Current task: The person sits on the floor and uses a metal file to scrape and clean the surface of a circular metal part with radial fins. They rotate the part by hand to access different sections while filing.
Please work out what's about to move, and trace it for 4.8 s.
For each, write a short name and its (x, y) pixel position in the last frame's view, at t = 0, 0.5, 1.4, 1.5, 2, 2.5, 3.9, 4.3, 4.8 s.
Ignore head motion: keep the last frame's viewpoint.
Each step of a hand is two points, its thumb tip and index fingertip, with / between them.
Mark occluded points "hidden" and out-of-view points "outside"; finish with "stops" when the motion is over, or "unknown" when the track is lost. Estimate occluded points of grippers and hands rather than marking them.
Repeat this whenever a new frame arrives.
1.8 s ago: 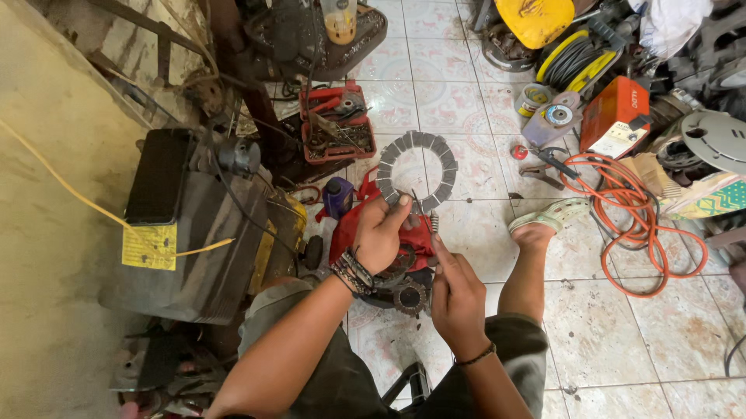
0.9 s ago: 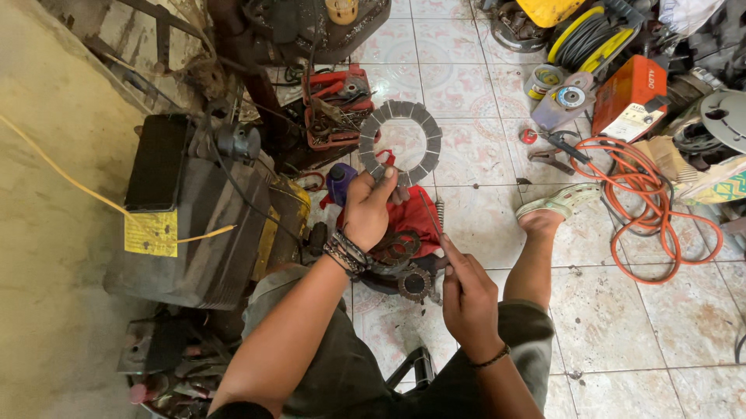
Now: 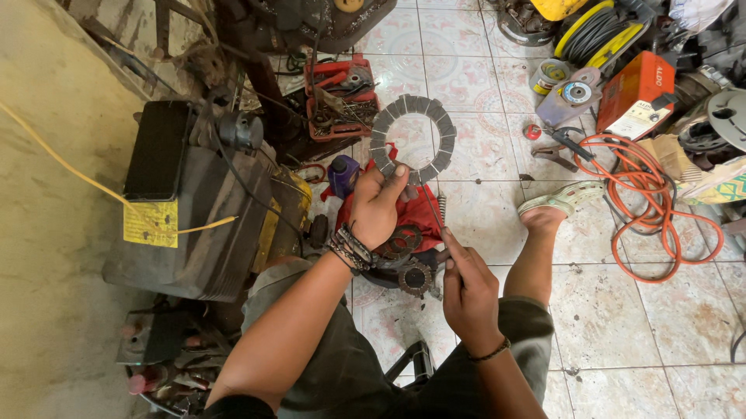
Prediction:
gray segmented clutch plate ring: (413, 139) (415, 142) (379, 122) (378, 127) (382, 129) (387, 130) (412, 139) stops
thin flat metal file blade: (439, 221) (436, 218) (437, 222) (430, 216) (422, 214) (416, 215) (442, 220) stops
left hand: (404, 167)/(413, 198) (405, 170)/(416, 196) (380, 157)/(398, 177) (381, 166)/(401, 183) (385, 168)/(402, 182) (386, 173)/(398, 192) (397, 170)/(406, 187) (399, 172)/(405, 194) (403, 175)/(405, 200)
right hand: (453, 263)/(446, 231) (453, 261)/(444, 231) (449, 264)/(444, 233) (443, 258)/(438, 227) (433, 255)/(430, 224) (428, 255)/(423, 224) (460, 259)/(449, 230) stops

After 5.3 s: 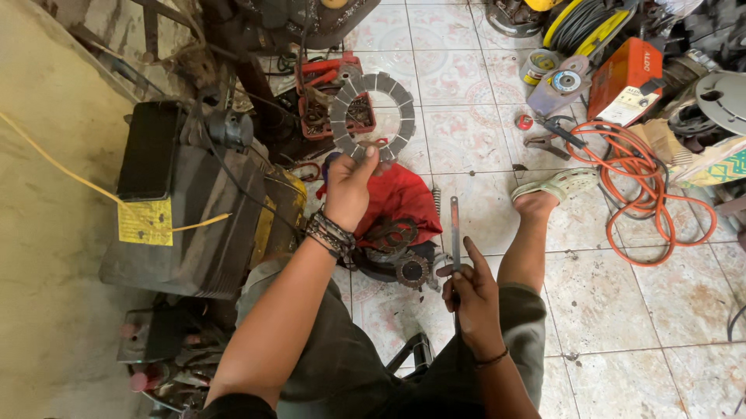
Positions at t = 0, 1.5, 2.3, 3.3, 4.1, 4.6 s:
gray segmented clutch plate ring: (372, 116) (490, 200) (445, 199) (429, 191) stops
thin flat metal file blade: (456, 256) (517, 241) (512, 221) (468, 233) (462, 228) (460, 230)
left hand: (373, 148)/(383, 173) (455, 191)/(466, 201) (461, 218)/(459, 212) (448, 210)/(447, 204) (433, 203)/(433, 201) (434, 203)/(433, 198)
right hand: (456, 276)/(467, 239) (513, 216)/(501, 214) (512, 231)/(499, 210) (476, 263)/(474, 234) (469, 258)/(470, 227) (469, 262)/(466, 228)

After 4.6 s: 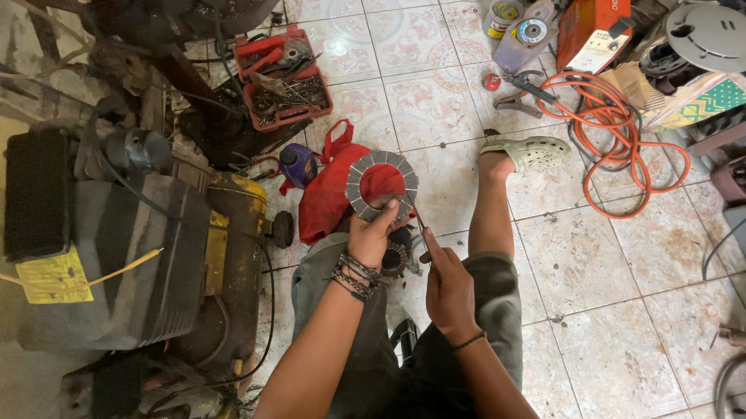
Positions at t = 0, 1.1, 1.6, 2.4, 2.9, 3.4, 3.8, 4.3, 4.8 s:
thin flat metal file blade: (424, 230) (417, 215) (428, 222) (420, 225) (420, 227) stops

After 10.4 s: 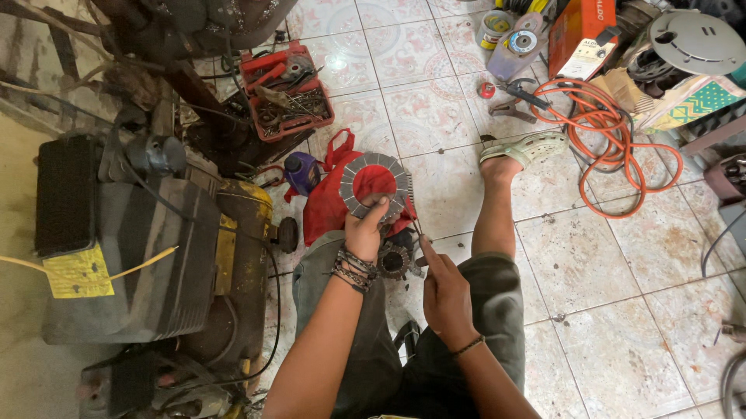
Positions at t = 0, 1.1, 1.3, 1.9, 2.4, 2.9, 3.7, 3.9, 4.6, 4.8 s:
thin flat metal file blade: (420, 233) (417, 231) (414, 223) (416, 225) (413, 216) stops
right hand: (435, 274)/(425, 237) (433, 271)/(422, 234) (430, 265)/(419, 228) (432, 267)/(421, 230) (429, 260)/(417, 221) (425, 257)/(415, 219) stops

